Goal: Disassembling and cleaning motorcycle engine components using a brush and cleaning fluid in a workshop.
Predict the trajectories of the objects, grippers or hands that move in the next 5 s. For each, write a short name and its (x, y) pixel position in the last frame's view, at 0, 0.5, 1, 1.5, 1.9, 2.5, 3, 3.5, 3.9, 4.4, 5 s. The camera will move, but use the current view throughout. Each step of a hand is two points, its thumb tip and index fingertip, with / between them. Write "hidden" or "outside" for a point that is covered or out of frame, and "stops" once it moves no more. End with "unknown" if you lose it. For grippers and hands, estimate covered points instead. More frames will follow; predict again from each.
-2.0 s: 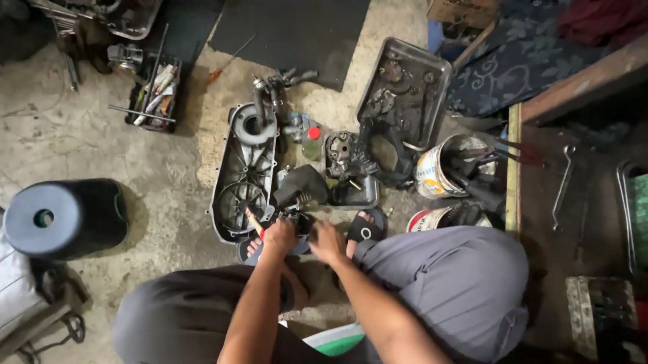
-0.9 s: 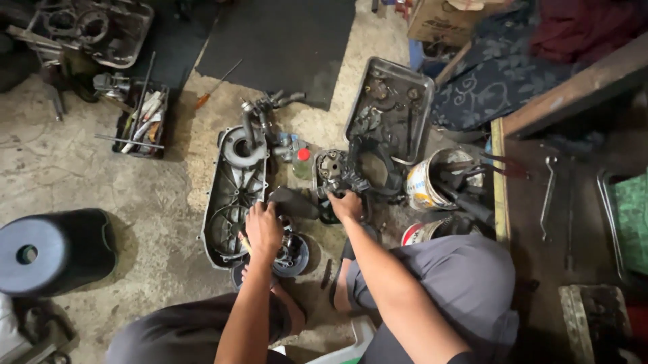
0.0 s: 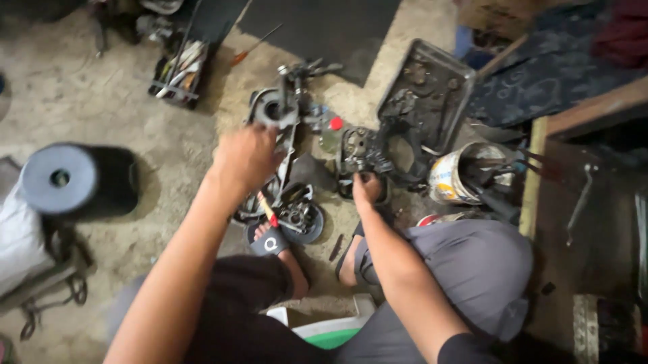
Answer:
silver throttle body with intake manifold: (359, 176) (355, 167) (339, 178) (318, 159) (313, 150) (301, 125) (297, 119) (283, 110) (291, 96) (291, 98) (254, 112)
black plastic fan shroud: (399, 154) (399, 154) (399, 154) (399, 154) (399, 154) (397, 154) (393, 148) (379, 100) (362, 103) (365, 100) (348, 100)
left hand: (281, 155)/(271, 137) (291, 164)/(277, 154) (288, 167)/(278, 166) (317, 147)/(293, 151) (321, 171)/(307, 145) (312, 145)/(293, 130) (307, 141)/(289, 133) (295, 131)/(278, 129) (304, 114)/(285, 116) (306, 115)/(291, 116) (257, 103)/(270, 110)
right hand: (357, 173)/(361, 174) (358, 176)/(358, 178) (341, 185)/(346, 186) (301, 177)/(308, 176) (300, 174)/(307, 175) (404, 174)/(395, 181) (401, 164)/(391, 175) (389, 117)/(391, 131) (372, 112)/(377, 123) (378, 113)/(394, 121) (384, 106)/(375, 107)

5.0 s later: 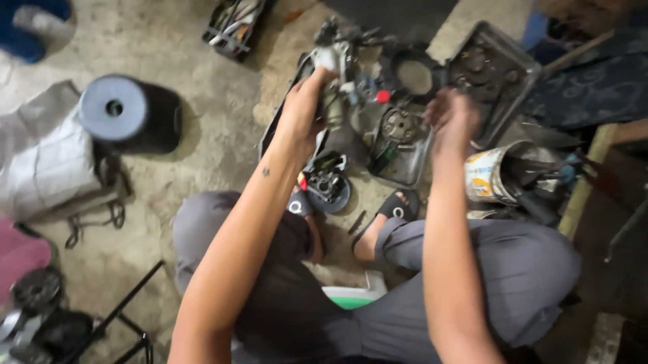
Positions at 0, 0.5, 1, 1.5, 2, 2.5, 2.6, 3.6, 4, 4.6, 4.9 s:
silver throttle body with intake manifold: (330, 81) (321, 83) (311, 79) (308, 80) (329, 87) (352, 117) (364, 124) (390, 147) (379, 151) stops
small steel socket wrench: hidden hidden hidden hidden (358, 195) (450, 151) (447, 144) (465, 142) (458, 135) (440, 146) (440, 146)
left hand: (327, 72)/(338, 81) (290, 57)/(315, 56) (285, 54)/(316, 65) (289, 58)/(309, 73) (340, 81)/(339, 85) (358, 95)/(358, 100) (374, 106)/(370, 113) (397, 138)/(396, 153) (406, 135)/(383, 166) (399, 149)/(381, 169) (401, 149)/(382, 168)
right hand: (457, 94)/(445, 93) (330, 216)/(328, 226) (321, 205)/(322, 198) (322, 210)/(322, 203) (365, 200)/(366, 193) (457, 119)/(438, 129) (439, 131)/(420, 132) (444, 130)/(430, 153) (454, 133)/(434, 139) (434, 143)/(425, 126) (433, 145)/(423, 126)

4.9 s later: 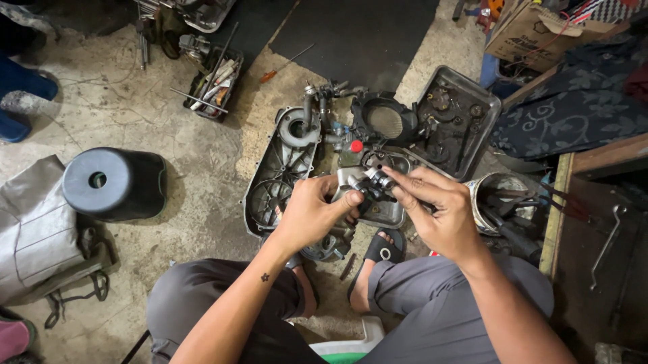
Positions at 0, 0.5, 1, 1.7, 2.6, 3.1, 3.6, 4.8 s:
silver throttle body with intake manifold: (350, 199) (352, 195) (351, 188) (356, 193) (350, 207) (344, 220) (344, 228) (351, 195)
small steel socket wrench: (400, 189) (399, 187) (412, 199) (407, 193) (404, 203) (402, 204) (402, 210) (402, 179)
left hand: (366, 195)/(352, 212) (364, 198)/(347, 207) (373, 201)/(338, 198) (369, 201)/(349, 208) (365, 207)/(345, 227) (360, 204)/(362, 200) (356, 206)/(366, 211) (363, 205)/(350, 173)
right hand: (395, 188)/(383, 172) (396, 187)/(385, 172) (386, 192)/(386, 183) (397, 186)/(390, 186) (404, 196)/(389, 198) (397, 195)/(385, 198) (398, 203)/(384, 207) (406, 185)/(394, 188)

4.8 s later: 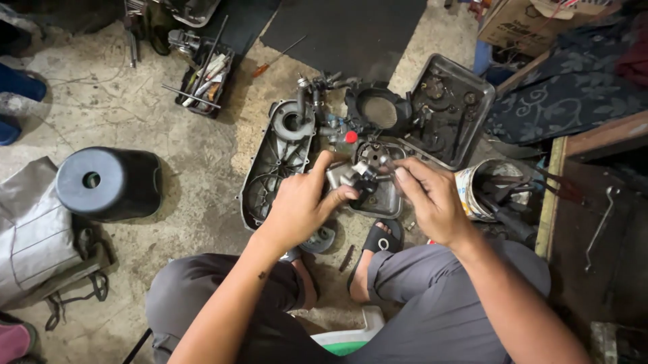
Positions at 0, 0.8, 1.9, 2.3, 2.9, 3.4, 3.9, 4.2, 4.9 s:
silver throttle body with intake manifold: (344, 184) (352, 182) (334, 202) (327, 202) (321, 201) (325, 200) (315, 211) (319, 201) (319, 201)
small steel socket wrench: (395, 167) (400, 168) (388, 184) (386, 192) (384, 164) (385, 171) (369, 187) (383, 175) (376, 185)
left hand: (356, 194)/(343, 162) (361, 202)/(353, 149) (354, 190)/(360, 176) (335, 205)/(330, 180) (332, 183)/(341, 177) (332, 185)/(345, 169) (335, 220)/(318, 208) (337, 190)/(334, 194) (339, 201)/(325, 183)
right hand: (399, 173)/(387, 176) (378, 181)/(378, 182) (383, 182)/(375, 176) (389, 197)/(379, 188) (386, 174)/(383, 165) (385, 177)/(379, 166) (385, 197)/(370, 193) (390, 182)/(381, 172) (388, 189)/(382, 178)

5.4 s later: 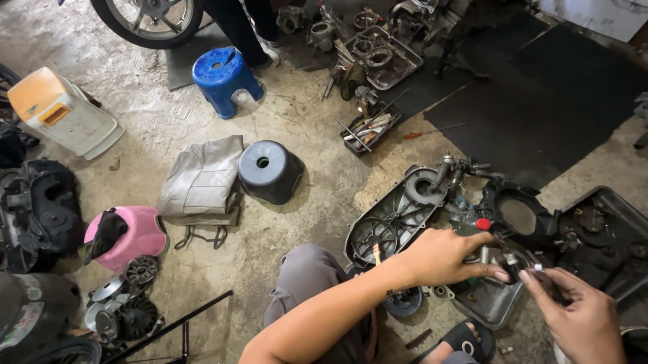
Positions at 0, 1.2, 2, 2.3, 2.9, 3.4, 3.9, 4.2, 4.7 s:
silver throttle body with intake manifold: (479, 265) (494, 264) (486, 264) (478, 277) (454, 278) (479, 268) (487, 272) (489, 276) (483, 276)
small steel socket wrench: (545, 279) (559, 290) (561, 274) (549, 281) (515, 305) (533, 279) (511, 289) (512, 286) (515, 293)
left hand: (499, 280)/(489, 242) (503, 287)/(511, 245) (507, 268)/(511, 246) (502, 260)/(510, 260) (495, 291)/(470, 265) (493, 240)/(499, 244) (493, 245)/(499, 250) (495, 244)/(500, 259) (493, 241)/(495, 256)
right hand: (530, 285)/(537, 283) (530, 284)/(525, 279) (558, 278)/(543, 265) (546, 279)/(542, 271) (527, 298)/(520, 297) (527, 282)/(527, 266) (512, 278)/(513, 274) (511, 278)/(512, 277) (516, 281)/(519, 285)

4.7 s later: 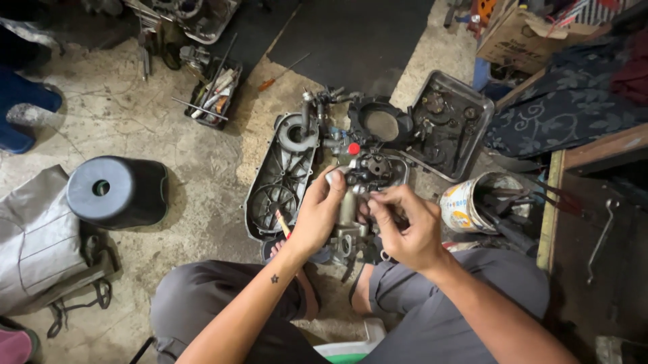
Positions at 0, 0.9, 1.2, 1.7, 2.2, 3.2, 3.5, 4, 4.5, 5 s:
silver throttle body with intake manifold: (348, 206) (352, 206) (349, 206) (349, 196) (350, 201) (356, 187) (356, 191) stops
small steel socket wrench: (374, 210) (376, 204) (378, 199) (368, 202) (377, 203) (408, 179) stops
left hand: (341, 173)/(352, 182) (349, 179)/(361, 184) (353, 173)/(360, 192) (347, 179)/(348, 168) (349, 175)/(355, 175) (370, 199)/(354, 164) (378, 213)/(355, 168) (378, 214)/(354, 176) stops
right hand: (370, 199)/(374, 202) (369, 194)/(373, 196) (374, 194)/(379, 199) (367, 199)/(366, 200) (374, 196)/(374, 196) (386, 183)/(385, 189) (385, 192)/(387, 185) (386, 193)/(385, 189) (387, 197)/(389, 188) (387, 192)/(386, 187)

